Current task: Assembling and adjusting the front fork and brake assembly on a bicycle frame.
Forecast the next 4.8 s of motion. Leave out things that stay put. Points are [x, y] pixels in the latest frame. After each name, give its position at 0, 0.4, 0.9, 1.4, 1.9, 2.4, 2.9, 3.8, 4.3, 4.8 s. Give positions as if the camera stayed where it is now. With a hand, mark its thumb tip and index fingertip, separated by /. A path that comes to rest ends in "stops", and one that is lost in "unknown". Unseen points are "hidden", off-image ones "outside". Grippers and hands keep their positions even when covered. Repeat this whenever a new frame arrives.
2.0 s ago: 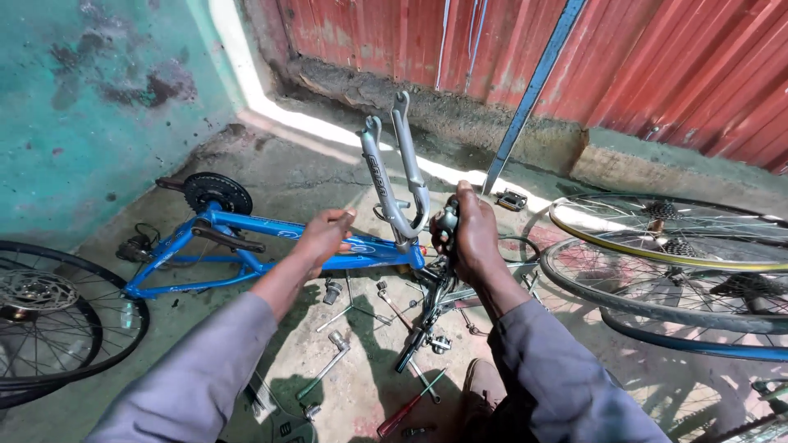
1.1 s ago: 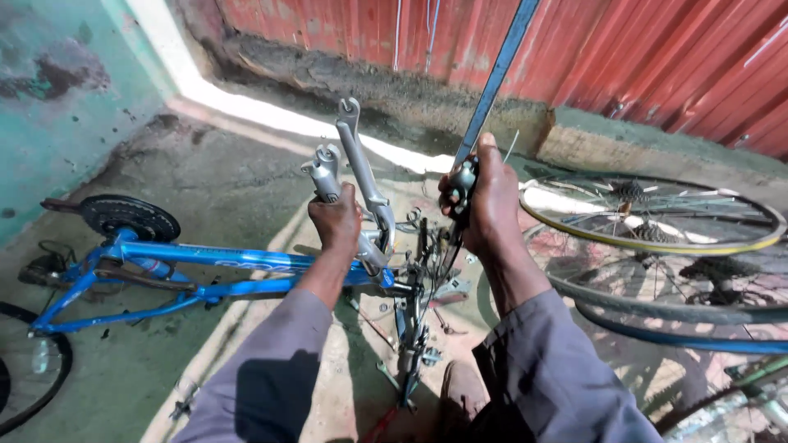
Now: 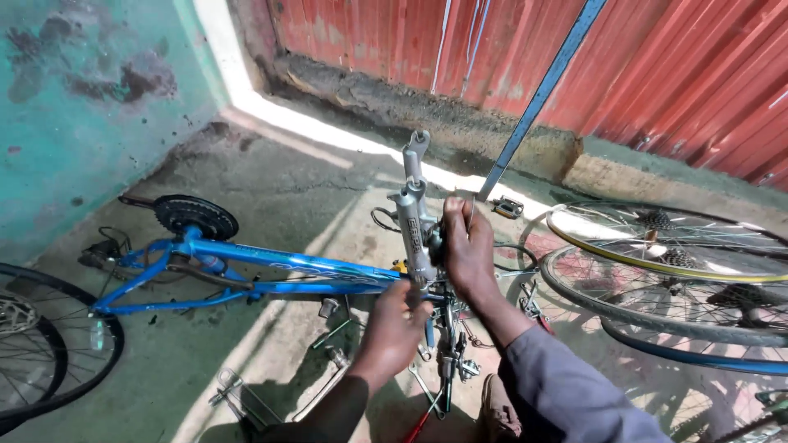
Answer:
black disc brake caliper: [437, 240] [406, 261] [447, 218] [424, 248] [445, 230] [400, 328] [403, 388] [404, 393] [422, 363] [367, 298]
small silver bolt: hidden hidden hidden hidden hidden [385, 325] [381, 325] [375, 324] [377, 321] [385, 297]
left hand: [425, 310]/[418, 291] [429, 307]/[431, 289] [400, 335]/[403, 323] [368, 247]/[383, 241] [386, 253]/[400, 258] [384, 304]/[374, 333] [288, 302]/[273, 305] [375, 332]/[363, 320] [375, 328]/[363, 320] [364, 314]/[367, 274]
right hand: [452, 203]/[446, 222] [413, 232]/[415, 247] [481, 180]/[456, 198] [407, 229]/[413, 237] [429, 211]/[435, 222] [391, 341]/[393, 338] [399, 404]/[409, 403] [413, 377]/[406, 389] [421, 350]/[426, 361] [370, 301]/[373, 280]

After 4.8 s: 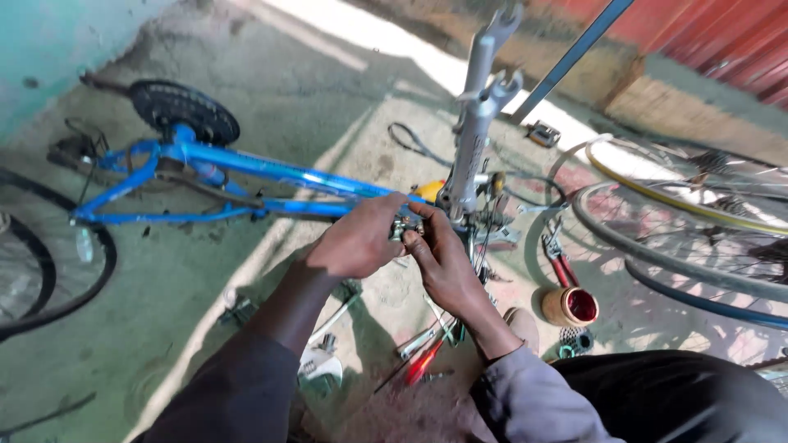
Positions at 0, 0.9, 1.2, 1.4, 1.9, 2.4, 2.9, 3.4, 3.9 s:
black disc brake caliper: [405, 229] [443, 161] [430, 136] [420, 136] [415, 136] [404, 127] [420, 133] [419, 140] [418, 142]
small silver bolt: [425, 228] [467, 166] [456, 134] [442, 137] hidden hidden hidden hidden hidden
left hand: [405, 247]/[406, 201] [450, 194]/[449, 137] [437, 168]/[431, 113] [435, 165]/[423, 106] [435, 167]/[416, 106] [417, 138]/[399, 104] [424, 146]/[426, 113] [392, 117]/[418, 159] [386, 117]/[406, 153]
right hand: [410, 232]/[409, 207] [478, 163]/[480, 177] [464, 129]/[455, 144] [456, 134]/[442, 142] [444, 132]/[445, 138] [425, 151]/[439, 116] [431, 157]/[439, 143] [433, 162]/[445, 159] [442, 148]/[444, 150]

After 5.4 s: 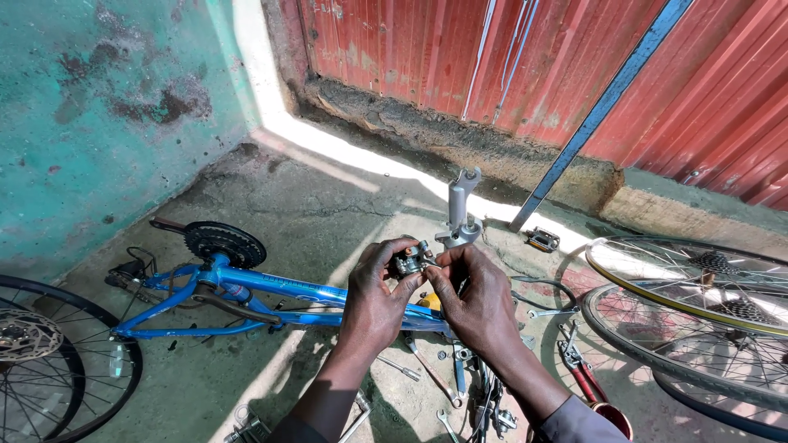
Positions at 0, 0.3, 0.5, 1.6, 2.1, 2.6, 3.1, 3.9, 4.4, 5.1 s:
black disc brake caliper: [411, 258] [416, 266] [418, 267] [422, 258] [438, 274] [434, 272] [434, 268] [429, 266] stops
small silver bolt: [428, 260] [432, 258] [434, 259] hidden [456, 267] [453, 268] [450, 270] [443, 274] stops
left hand: [424, 272]/[415, 239] [431, 281]/[425, 246] [428, 282]/[427, 246] [438, 271]/[428, 241] [454, 291]/[446, 254] [452, 287]/[444, 250] [450, 286]/[442, 250] [443, 282]/[437, 246] [442, 283]/[437, 248] [436, 277]/[431, 245]
right hand: [432, 271]/[440, 265] [439, 262]/[432, 274] [433, 269]/[441, 270] [467, 264]/[452, 275] [466, 279]/[449, 290] [466, 272]/[452, 284] [462, 268]/[448, 283] [447, 275]/[449, 278] stops

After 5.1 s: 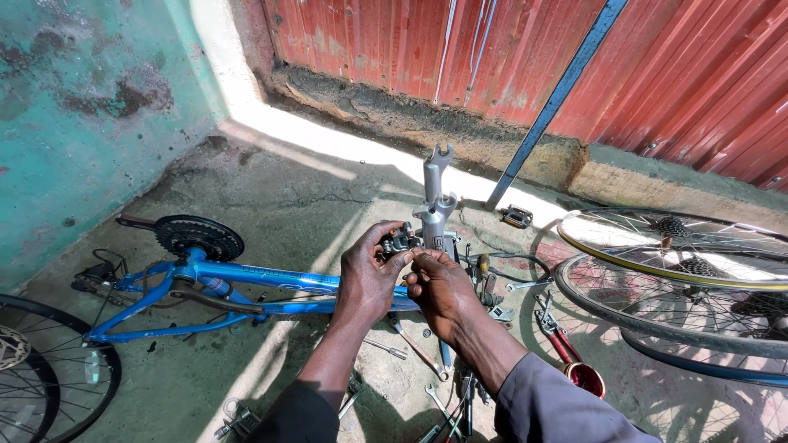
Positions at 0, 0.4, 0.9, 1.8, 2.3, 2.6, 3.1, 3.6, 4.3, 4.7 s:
black disc brake caliper: [398, 241] [397, 241] [385, 230] [404, 228] [402, 227] [406, 229] stops
left hand: [408, 254]/[402, 223] [405, 255]/[400, 222] [391, 238]/[383, 213] [406, 239]/[408, 213] [402, 237]/[402, 210] [406, 241]/[409, 217] [406, 236]/[405, 213] [408, 238]/[408, 214] stops
right hand: [416, 249]/[420, 254] [419, 249]/[413, 253] [414, 250]/[420, 255] [422, 246]/[415, 249] [430, 244]/[418, 246] [432, 243]/[415, 247] [424, 240]/[421, 251] [432, 242]/[418, 243] stops

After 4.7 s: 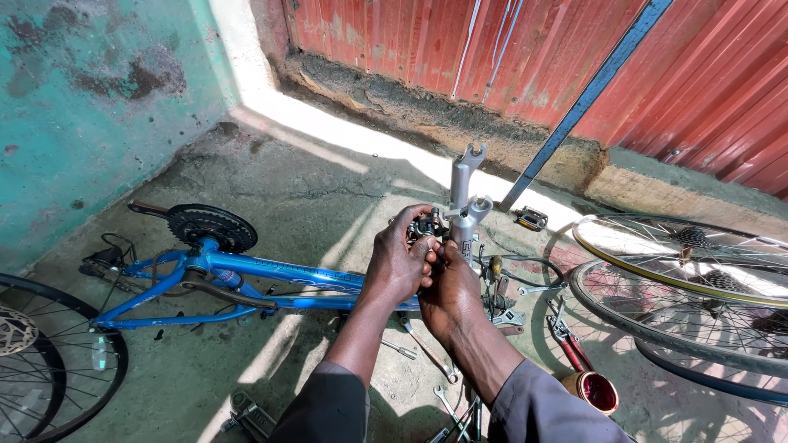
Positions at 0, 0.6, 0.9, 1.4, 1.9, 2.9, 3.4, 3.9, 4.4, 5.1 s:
right hand: [452, 242]/[439, 245] [448, 240]/[437, 240] [450, 241]/[443, 241] [444, 242]/[445, 247] [446, 243]/[437, 240] [441, 237]/[433, 238] [435, 223]/[422, 224] stops

